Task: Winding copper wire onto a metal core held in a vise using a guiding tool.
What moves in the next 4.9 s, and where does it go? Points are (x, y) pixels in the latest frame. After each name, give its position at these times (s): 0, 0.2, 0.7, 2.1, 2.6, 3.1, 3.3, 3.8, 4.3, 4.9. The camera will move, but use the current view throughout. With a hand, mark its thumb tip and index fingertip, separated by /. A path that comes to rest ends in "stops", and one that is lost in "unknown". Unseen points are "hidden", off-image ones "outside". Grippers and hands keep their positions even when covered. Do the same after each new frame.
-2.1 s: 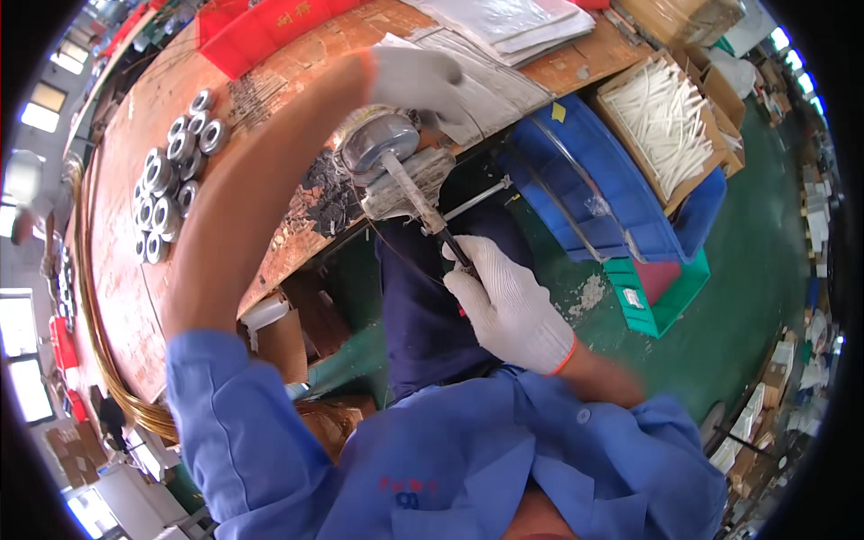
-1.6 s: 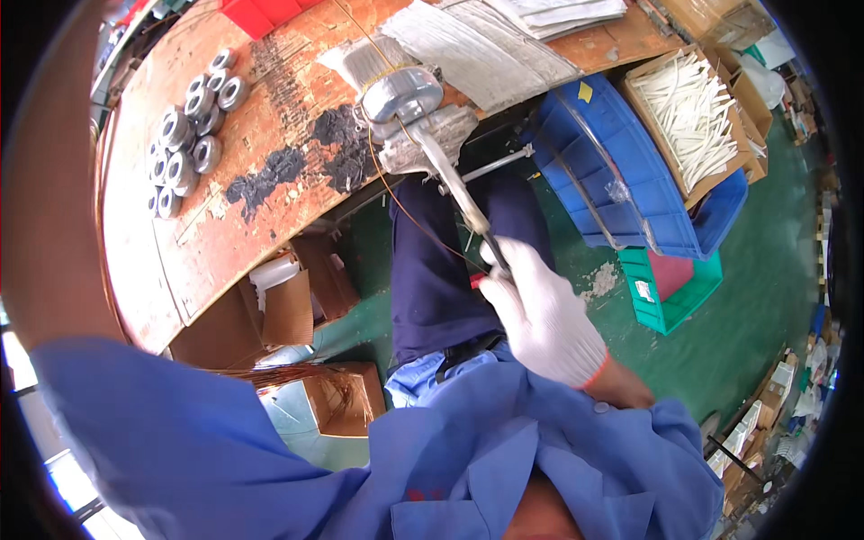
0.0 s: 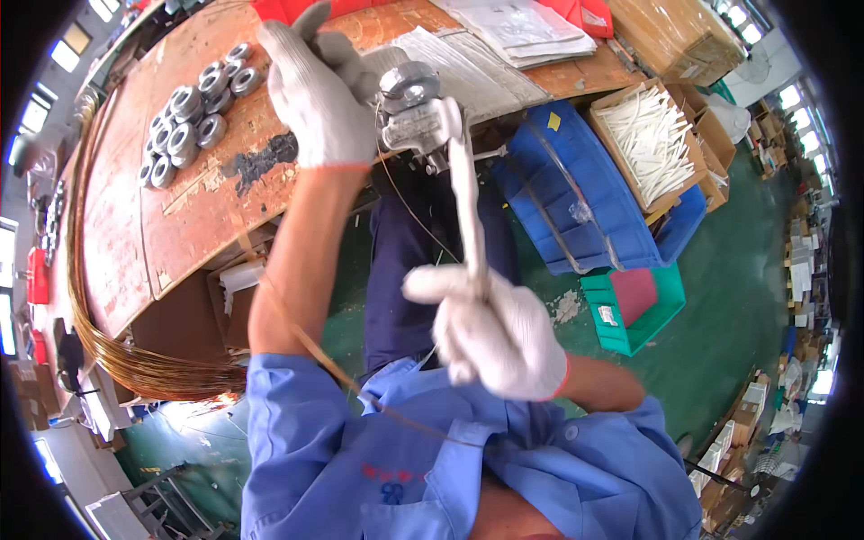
hooked wire-guiding tool with taped shaft: (474, 256) (450, 195) (471, 200) (504, 327) (456, 260) (494, 268) (536, 426) (416, 140) (552, 487) (638, 305)
length of copper wire: (304, 340) (193, 212) (296, 345) (406, 194) (358, 61) (396, 158) (454, 271) (353, 75) (403, 182) (494, 224)
left hand: (271, 30)/(335, 18) outside outside/(299, 4) (262, 23)/(250, 24) outside outside (373, 55)/(336, 25) outside/(365, 9) (411, 85)/(389, 30) (453, 205)/(463, 163)
right hand: (443, 315)/(419, 300) (450, 228)/(442, 231) (481, 248)/(489, 251) (522, 375)/(520, 386) (474, 334)/(477, 341) (501, 316)/(497, 337) (553, 454)/(549, 455) (419, 169)/(407, 197) (568, 491)/(559, 483) (616, 334)/(601, 365)

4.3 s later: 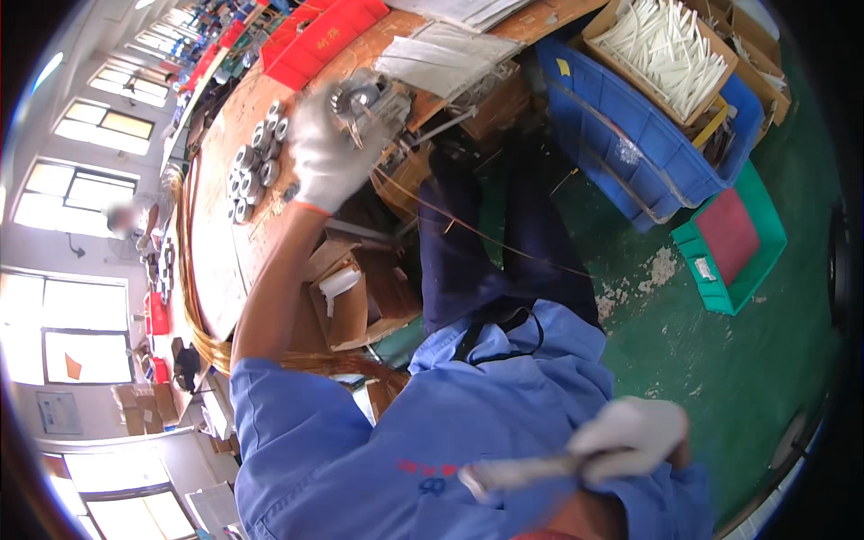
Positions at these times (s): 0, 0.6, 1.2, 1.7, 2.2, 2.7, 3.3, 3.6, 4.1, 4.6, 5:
hooked wire-guiding tool with taped shaft: (553, 467) (635, 227) (382, 147) (528, 316) (387, 153) (588, 362) (375, 146) (579, 325) (366, 134) (544, 301) (374, 138)
length of copper wire: (381, 173) (470, 184) (350, 94) (422, 176) (349, 91) (467, 182) (345, 118) (459, 202) (343, 118) (488, 181) (338, 125)
left hand: (358, 101)/(314, 76) (425, 178)/(420, 141) (302, 29)/(327, 41) (334, 48)/(291, 47) (311, 20)/(331, 39) (427, 178)/(436, 124) (326, 55)/(351, 73) (436, 177)/(436, 143) (325, 42)/(343, 60) (458, 163)/(450, 137) (345, 30)/(356, 40)
right hand: (572, 477)/(565, 464) (613, 269)/(598, 310) (385, 167)/(387, 197) (549, 350)/(558, 372) (397, 175)/(403, 207) (593, 379)/(603, 399) (376, 158)/(380, 186) (582, 349)/(594, 373) (370, 151)/(363, 182) (559, 329)/(569, 359) (388, 154)/(393, 188)

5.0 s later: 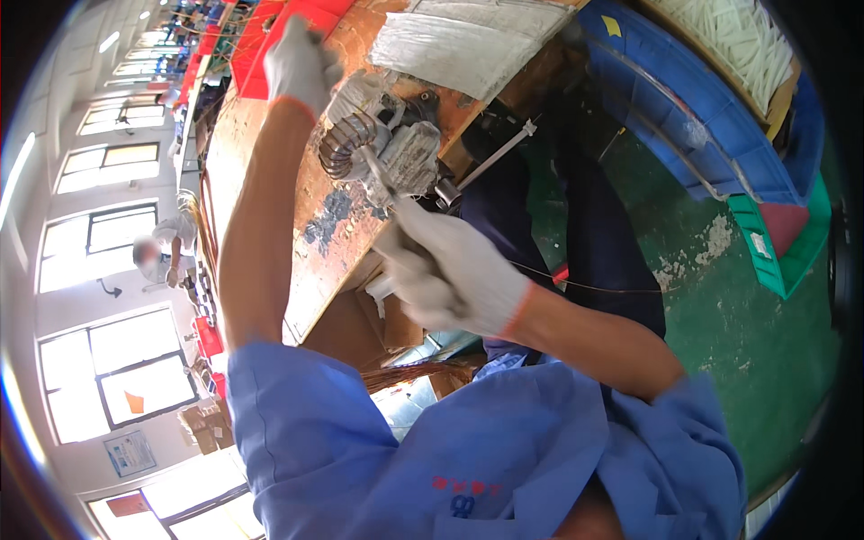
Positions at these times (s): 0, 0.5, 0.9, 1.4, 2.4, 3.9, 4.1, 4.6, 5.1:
hooked wire-guiding tool with taped shaft: (389, 192) (558, 345) (633, 328) (547, 187) (469, 87) (464, 175) (433, 195) (582, 285) (462, 220)
gray ring-shaped metal core: (352, 146) (352, 146) (352, 146) (354, 141) (358, 132) (339, 140) (291, 116) (549, 326) (321, 131)
length of copper wire: (340, 139) (501, 223) (436, 149) (434, 238) (377, 121) (362, 129) (327, 100) (581, 330) (275, 132)
steel vise handle: (493, 158) (493, 158) (493, 158) (493, 158) (493, 158) (450, 195) stops
left hand: (313, 19)/(332, 28) (454, 181)/(455, 135) (591, 195)/(572, 174) outside/(505, 5) (388, 143)/(380, 104) (370, 150)/(358, 121) (346, 120)/(346, 100) (555, 331)/(584, 287) (288, 98)/(347, 102)
right hand: (413, 208)/(430, 265) (584, 378)/(588, 419) (646, 360)/(642, 389) (550, 208)/(560, 197) (476, 133)/(482, 112) (489, 177)/(473, 155) (451, 256)/(442, 213) (622, 286)/(621, 267) (452, 270)/(451, 272)

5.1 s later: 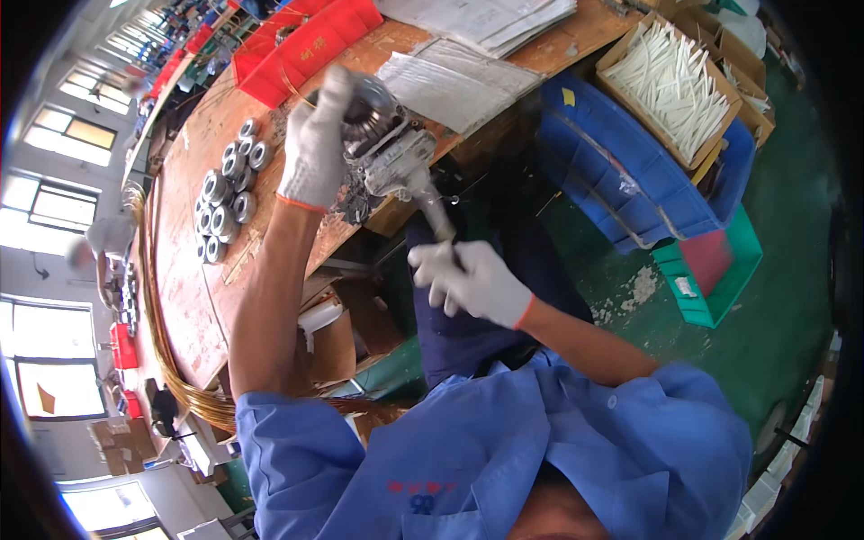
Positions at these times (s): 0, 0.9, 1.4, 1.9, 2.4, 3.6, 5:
hooked wire-guiding tool with taped shaft: (440, 227) (408, 243) (460, 204) (361, 279) (459, 93) (556, 177) (580, 373)
gray ring-shaped metal core: (362, 111) (375, 133) (377, 134) (371, 137) (382, 137) (371, 136) (371, 136)
length of copper wire: (313, 103) (314, 133) (318, 137) (309, 129) (313, 136) (301, 185) (461, 246)
steel vise handle: (435, 197) (435, 197) (435, 203) (447, 189) (464, 170) stops
left hand: (346, 75)/(377, 102) (375, 119)/(380, 122) (372, 119)/(379, 120) (328, 112)/(373, 120) (338, 120)/(375, 122) (295, 215)/(325, 264) outside
right hand: (428, 269)/(422, 275) (409, 258)/(400, 245) (447, 221)/(447, 222) (385, 241)/(375, 215) (475, 110)/(467, 89) (548, 201)/(541, 217) (582, 416)/(584, 413)

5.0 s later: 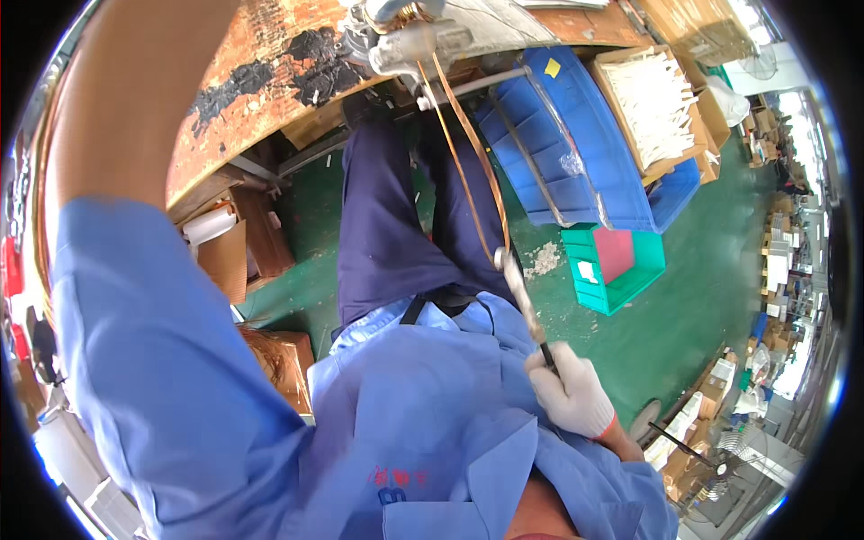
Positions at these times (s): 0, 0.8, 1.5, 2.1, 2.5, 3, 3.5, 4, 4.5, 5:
hooked wire-guiding tool with taped shaft: (535, 327) (552, 228) (507, 178) (504, 432) (466, 458) (426, 29) (512, 372) (453, 218) (475, 144) (493, 512)
length of copper wire: (479, 155) (258, 295) (169, 122) (511, 149) outside (137, 201) (482, 191) outside (366, 25) outside
right hand: (536, 371)/(536, 368) (543, 269)/(542, 275) (505, 235)/(505, 250) (527, 469)/(530, 458) (515, 462)/(517, 449) (445, 71)/(442, 103) (528, 424)/(521, 424) (486, 289)/(473, 308) (491, 199)/(482, 232) (531, 488)/(522, 473)

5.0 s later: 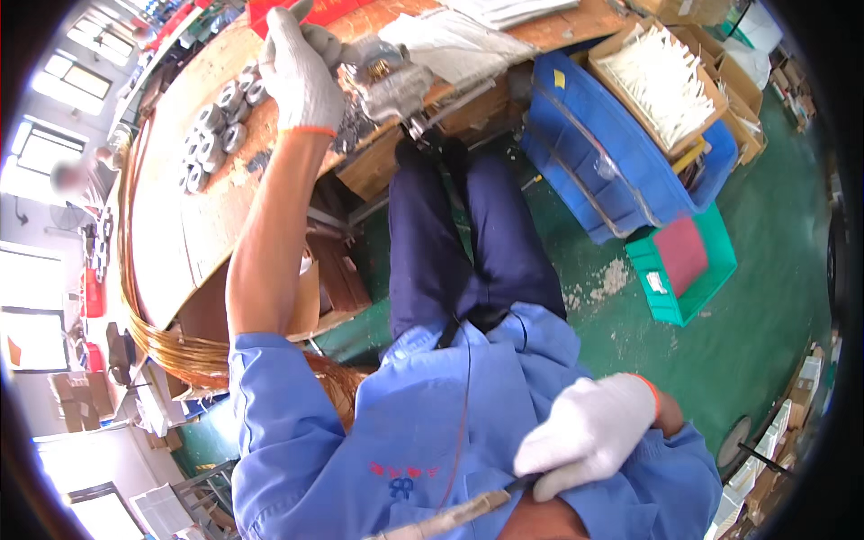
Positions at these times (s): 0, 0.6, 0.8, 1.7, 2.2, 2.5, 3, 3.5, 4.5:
hooked wire-guiding tool with taped shaft: (486, 502) (437, 146) (487, 242) (400, 96) (549, 384) (455, 189) (489, 212) (441, 175) (406, 124)
length of copper wire: (344, 67) (225, 225) (415, 104) (245, 118) (439, 231) (350, 49) (410, 100) (351, 45) (349, 55)
left hand: (292, 11)/(324, 4) outside/(285, 5) (309, 40)/(303, 59) (315, 8)/(356, 11) (386, 71)/(346, 38) outside (333, 29)/(311, 35) outside outside/(349, 1)
right hand: (532, 481)/(526, 464) (462, 187)/(462, 220) (522, 294)/(515, 322) (413, 115)/(408, 144) (578, 411)/(570, 422) (477, 224)/(474, 260) (506, 260)/(498, 291) (462, 198)/(456, 233) (421, 152)/(409, 185)

